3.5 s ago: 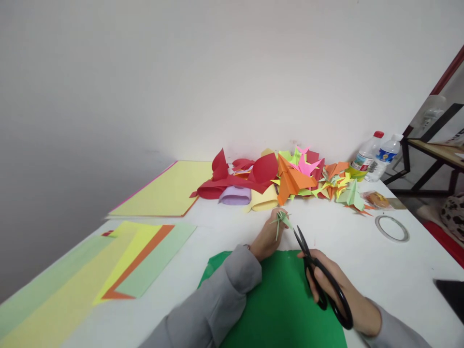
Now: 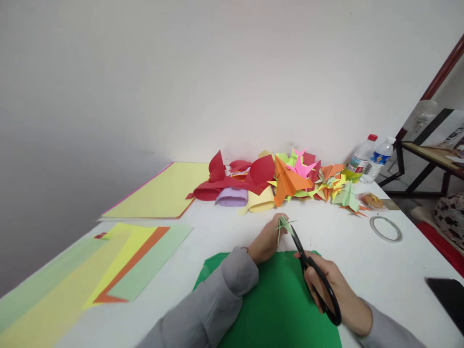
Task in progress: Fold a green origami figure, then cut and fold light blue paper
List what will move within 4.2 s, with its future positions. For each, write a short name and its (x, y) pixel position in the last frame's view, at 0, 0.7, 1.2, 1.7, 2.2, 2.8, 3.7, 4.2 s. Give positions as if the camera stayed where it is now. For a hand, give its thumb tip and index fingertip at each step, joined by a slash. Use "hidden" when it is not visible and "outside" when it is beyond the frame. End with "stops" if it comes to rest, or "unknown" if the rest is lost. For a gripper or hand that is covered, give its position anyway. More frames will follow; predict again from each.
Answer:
light green origami figure: (283, 225) (284, 225) (283, 225) (283, 225) (283, 224) (283, 224) (282, 216) (285, 214)
black scissors: (311, 272) (312, 271) (312, 271) (312, 271) (312, 271) (312, 271) (305, 284) (307, 278)
right hand: (305, 267)/(292, 261) (303, 267)/(293, 265) (304, 267)/(293, 266) (302, 267)/(292, 268) (302, 268)/(292, 267) (300, 270)/(291, 269) (304, 288)/(287, 271) (305, 272)/(292, 268)

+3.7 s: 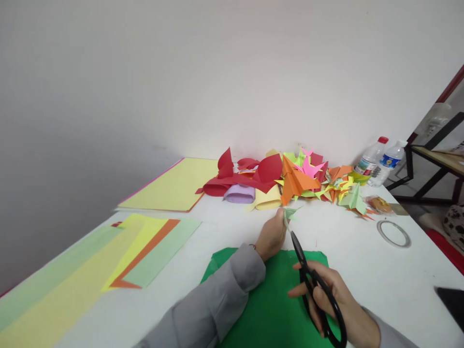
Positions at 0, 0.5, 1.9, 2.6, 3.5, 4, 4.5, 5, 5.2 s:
light green origami figure: (289, 215) (292, 213) (292, 210) (292, 210) (295, 211) (297, 219) (293, 220) stops
black scissors: (312, 283) (313, 278) (306, 265) (304, 257) (311, 261) (319, 266) (319, 273) stops
right hand: (312, 287)/(294, 269) (312, 271)/(298, 267) (307, 251)/(293, 254) (310, 241)/(289, 243) (317, 242)/(293, 246) (326, 248)/(301, 249) (318, 267)/(300, 262) stops

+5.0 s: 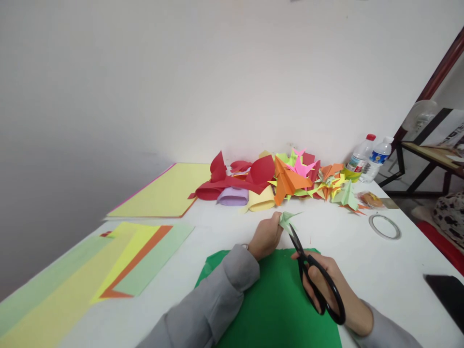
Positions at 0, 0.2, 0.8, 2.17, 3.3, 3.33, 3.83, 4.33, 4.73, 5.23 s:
light green origami figure: (286, 219) (286, 219) (286, 219) (286, 219) (275, 204) (276, 205) (291, 223) (307, 243) (299, 242) (295, 241)
black scissors: (310, 270) (309, 270) (309, 270) (309, 271) (336, 230) (337, 230) (335, 228) (340, 229) stops
left hand: (281, 222)/(283, 220) (281, 222)/(283, 221) (281, 222)/(283, 221) (281, 222)/(283, 222) (283, 208)/(280, 217) (285, 209)/(282, 218) (303, 225)/(298, 238) (309, 232)/(317, 248) (318, 242)/(314, 251) (314, 240)/(306, 246)
right hand: (306, 265)/(290, 260) (307, 264)/(291, 261) (306, 265)/(291, 262) (303, 266)/(291, 267) (335, 234)/(338, 229) (336, 234)/(339, 229) (322, 232)/(322, 224) unknown

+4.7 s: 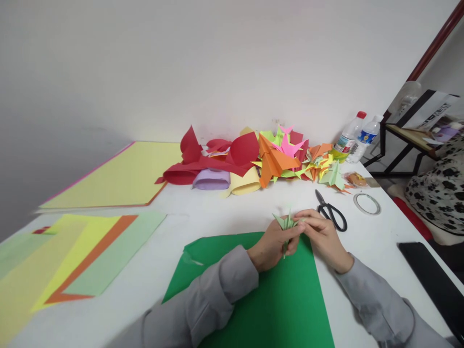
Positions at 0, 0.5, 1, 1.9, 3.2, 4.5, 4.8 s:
left hand: (307, 224)/(302, 232) (302, 222)/(294, 228) (306, 228)/(294, 225) (305, 225)/(295, 221) (301, 222)/(293, 219) (304, 226)/(296, 223) (303, 226)/(295, 223)
right hand: (300, 223)/(292, 227) (302, 220)/(302, 227) (301, 224)/(302, 227) (305, 222)/(302, 227) (303, 226)/(296, 225) (300, 224)/(302, 231) (300, 224)/(302, 231)

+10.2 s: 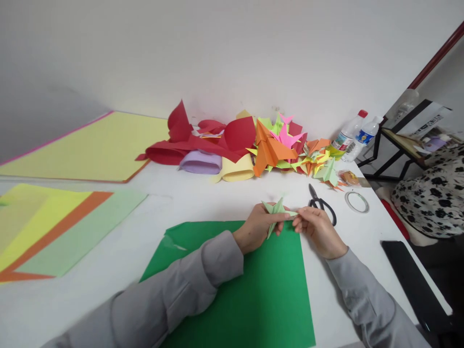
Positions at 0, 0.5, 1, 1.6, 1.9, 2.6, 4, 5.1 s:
right hand: (297, 209)/(297, 219) (295, 215)/(296, 220) (293, 219)/(297, 224) (292, 216)/(299, 227) (297, 209)/(301, 220) (294, 215)/(290, 223) (296, 217)/(295, 219) (291, 216)/(290, 209)

